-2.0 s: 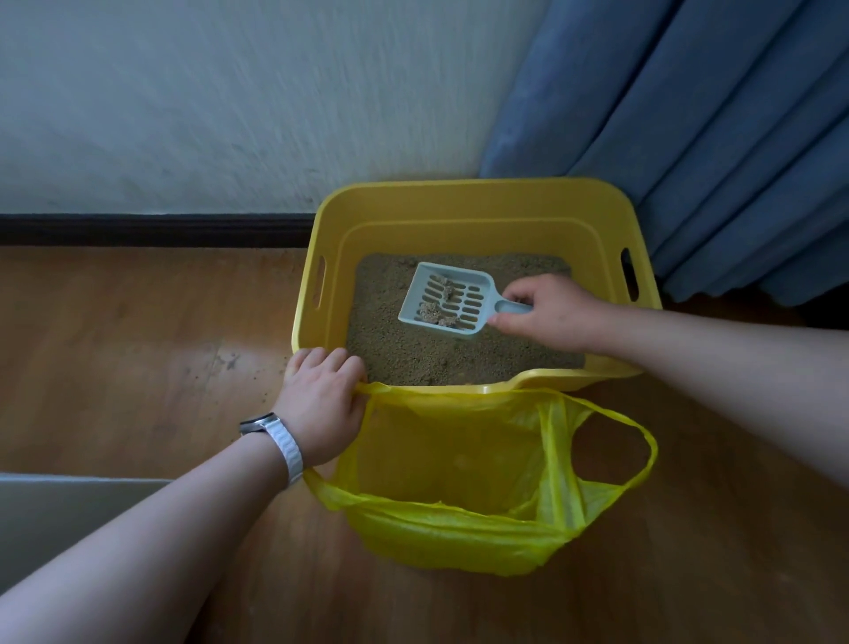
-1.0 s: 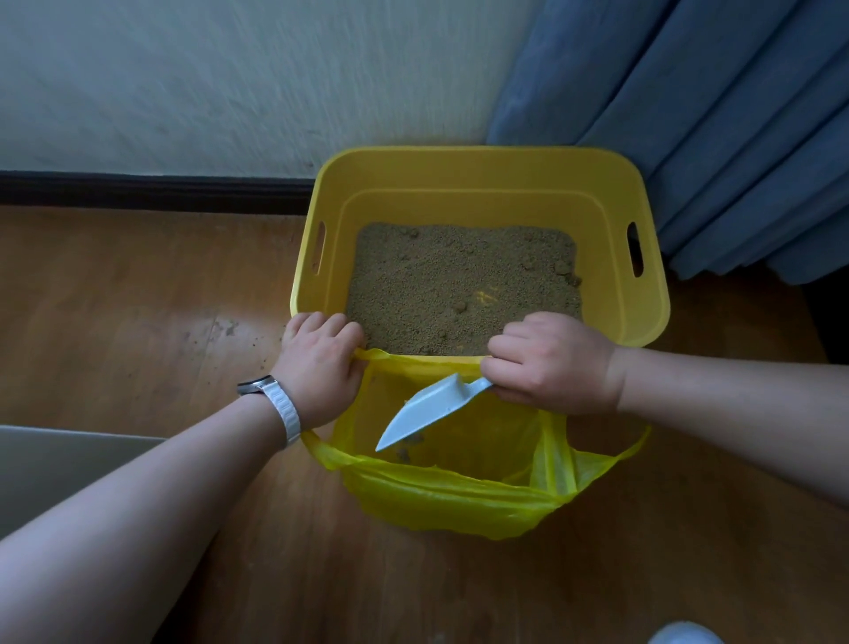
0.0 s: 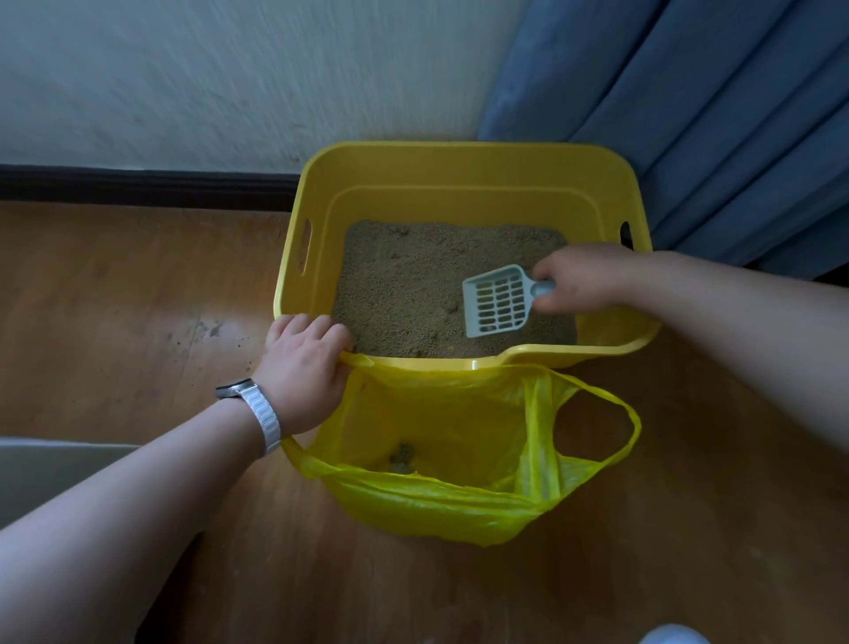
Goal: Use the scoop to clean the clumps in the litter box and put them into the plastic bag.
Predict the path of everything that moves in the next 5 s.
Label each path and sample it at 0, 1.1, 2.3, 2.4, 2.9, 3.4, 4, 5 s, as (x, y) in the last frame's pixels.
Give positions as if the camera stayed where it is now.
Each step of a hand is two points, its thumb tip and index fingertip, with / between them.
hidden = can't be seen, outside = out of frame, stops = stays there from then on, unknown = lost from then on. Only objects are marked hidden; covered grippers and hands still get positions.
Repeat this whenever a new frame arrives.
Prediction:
light blue litter scoop: (501, 300) (438, 319) (387, 325) (385, 322) (370, 307) (430, 257) (426, 277) (409, 417)
right hand: (532, 300)/(544, 299) (463, 318)/(467, 312) (415, 335)/(424, 331) (415, 333)/(424, 330) (407, 325)/(413, 324) (464, 290)/(475, 296) (466, 305)/(480, 308) (475, 379)/(479, 376)

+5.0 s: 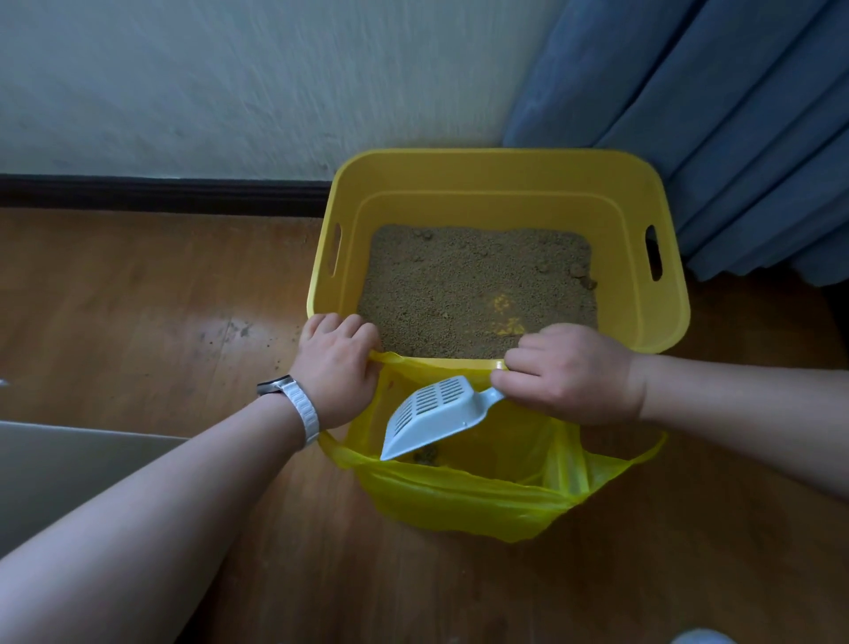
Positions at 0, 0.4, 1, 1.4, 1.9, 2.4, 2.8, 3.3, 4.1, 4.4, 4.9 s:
light blue litter scoop: (439, 413) (434, 383) (538, 288) (522, 270) (474, 253) (434, 247) (422, 253) (408, 250) (464, 253) (470, 255) (452, 372)
yellow plastic bag: (471, 459) (469, 455) (474, 448) (472, 447) (482, 444) (480, 443) (482, 443) (479, 444) (469, 448) (471, 448) (466, 455)
right hand: (504, 376)/(507, 373) (499, 375)/(509, 369) (565, 291)/(582, 299) (545, 273)/(559, 282) (494, 254)/(503, 253) (448, 248)/(456, 241) (434, 259)/(437, 255) (443, 262)/(444, 267) (504, 268)/(502, 272) (510, 271)/(519, 277) (520, 372)/(528, 361)

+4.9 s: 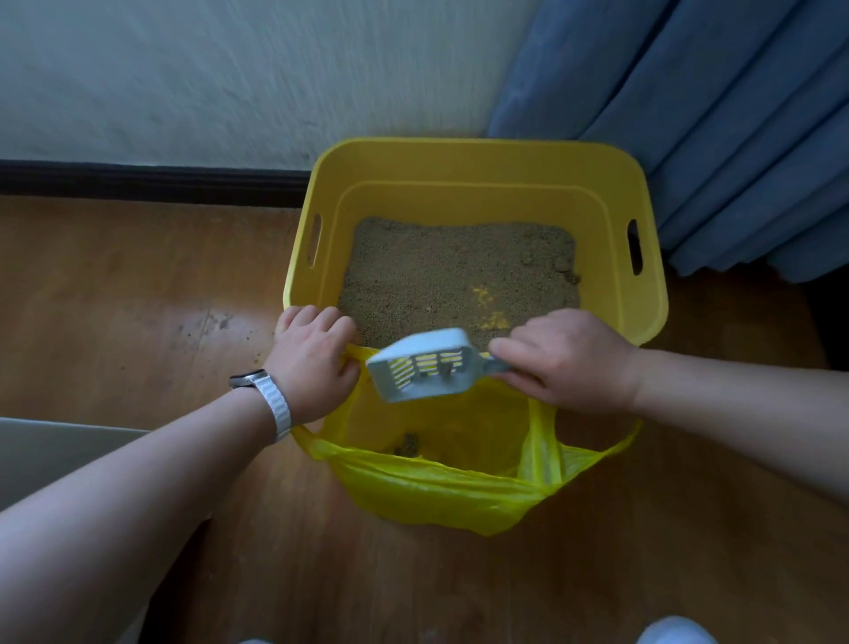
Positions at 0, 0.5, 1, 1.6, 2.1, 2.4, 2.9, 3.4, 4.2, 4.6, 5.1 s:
light blue litter scoop: (428, 365) (425, 395) (429, 283) (544, 303) (549, 289) (547, 270) (546, 257) (525, 242) (519, 232) (475, 233) (429, 363)
right hand: (496, 365)/(505, 354) (496, 352)/(492, 351) (481, 323)/(493, 333) (559, 314)/(567, 308) (557, 310)/(562, 306) (551, 295)/(554, 310) (553, 297)/(550, 302) (547, 289)/(546, 291) (536, 271)/(550, 291) (503, 278)/(523, 289) (489, 346)/(509, 342)

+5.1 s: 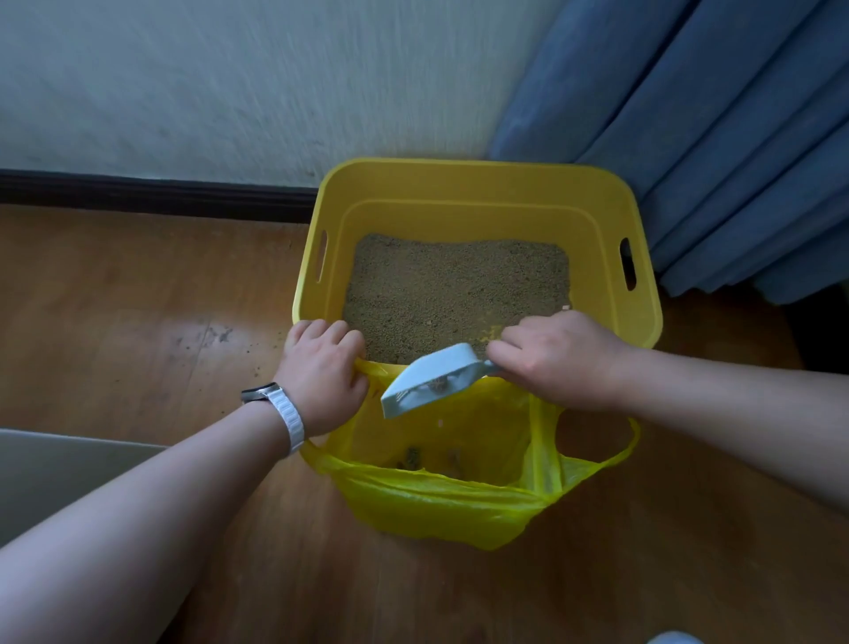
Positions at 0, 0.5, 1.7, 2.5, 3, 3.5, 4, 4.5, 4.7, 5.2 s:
light blue litter scoop: (436, 378) (430, 353) (542, 321) (455, 331) (467, 327) (447, 335) (428, 339) (406, 341) (398, 340) (392, 339)
right hand: (496, 362)/(514, 358) (490, 333)/(506, 335) (566, 277)/(578, 286) (500, 310)/(505, 317) (506, 306)/(512, 309) (485, 317)/(489, 324) (462, 329)/(463, 332) (429, 350)/(432, 340) (422, 353)/(428, 347) (424, 355)/(439, 355)

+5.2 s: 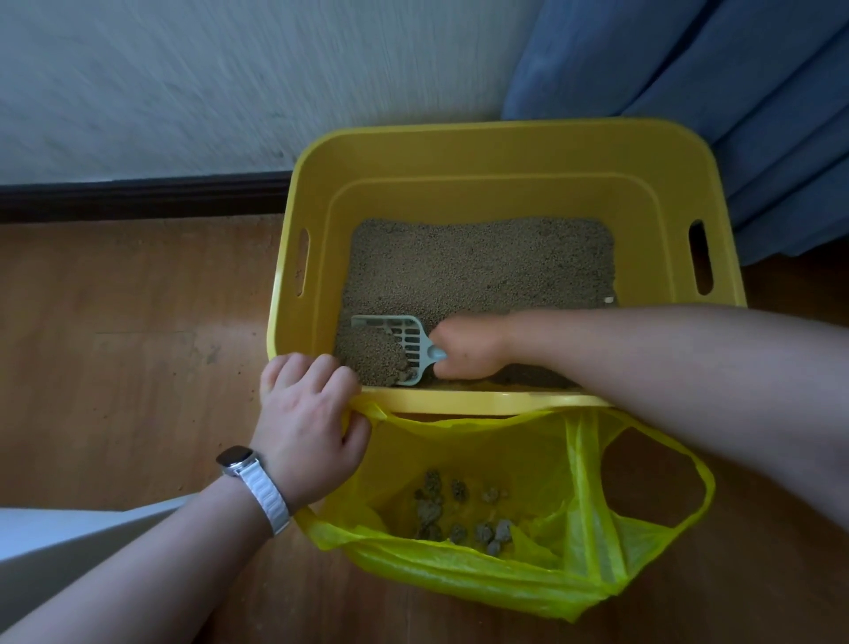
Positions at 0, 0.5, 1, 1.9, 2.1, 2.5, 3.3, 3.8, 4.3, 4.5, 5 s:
light blue litter scoop: (397, 349) (388, 340) (388, 334) (456, 320) (474, 330) (485, 324) (465, 381) outside outside outside (426, 369)
yellow plastic bag: (487, 513) (487, 518) (486, 512) (473, 503) (473, 503) (470, 504) (469, 505) (474, 516) (475, 518) (475, 525) (472, 509)
right hand: (437, 365)/(455, 362) (427, 366)/(448, 363) (428, 352)/(445, 348) (496, 331)/(518, 328) (508, 334)/(524, 331) (514, 325)/(536, 332) (506, 351)/(539, 354) (533, 451)/(539, 432) (525, 432)/(514, 425) (520, 448)/(512, 437) (494, 341)/(507, 337)

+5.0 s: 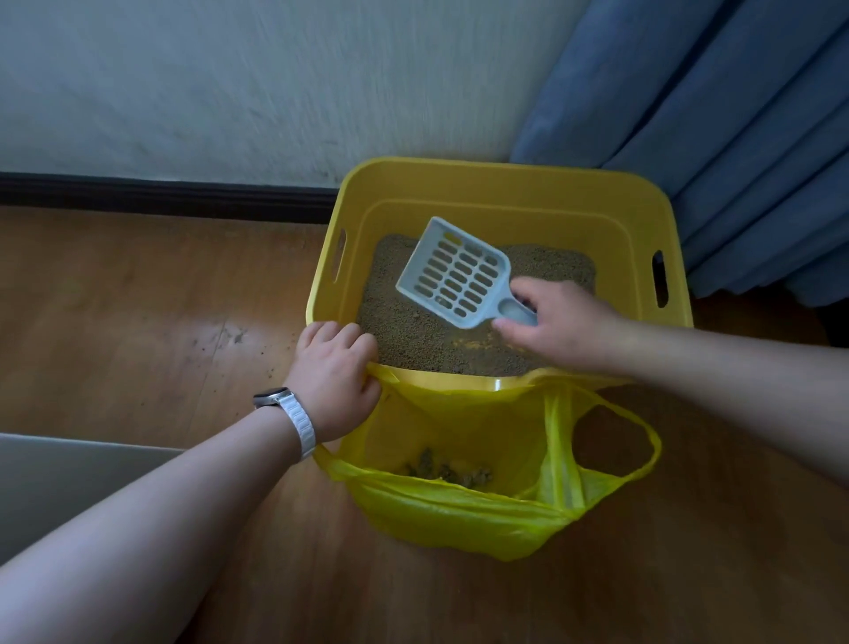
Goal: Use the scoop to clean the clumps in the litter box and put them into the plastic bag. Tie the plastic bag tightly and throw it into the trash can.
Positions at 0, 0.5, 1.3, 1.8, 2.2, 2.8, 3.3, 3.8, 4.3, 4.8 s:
light blue litter scoop: (460, 276) (503, 299) (545, 338) (572, 345) stops
yellow plastic bag: (464, 466) (468, 467) (461, 465) (460, 464) (457, 465) (466, 437) (492, 458) (473, 456) (450, 456) (476, 445)
left hand: (373, 375)/(367, 369) (374, 374)/(364, 367) (376, 378)/(369, 364) (324, 404)/(300, 371) (330, 396)/(305, 381) (461, 328)/(453, 344) (477, 287)/(542, 370) (474, 351)/(503, 382) (496, 392)/(489, 439) (459, 391)/(450, 380)
right hand: (494, 321)/(504, 321) (532, 319)/(547, 325) (590, 369)/(616, 368) (563, 365)/(584, 364) (619, 453)/(630, 442) (511, 300)/(520, 315) (480, 344)/(463, 333) (491, 366)/(495, 370) (433, 342)/(439, 345) (460, 423)/(452, 418)

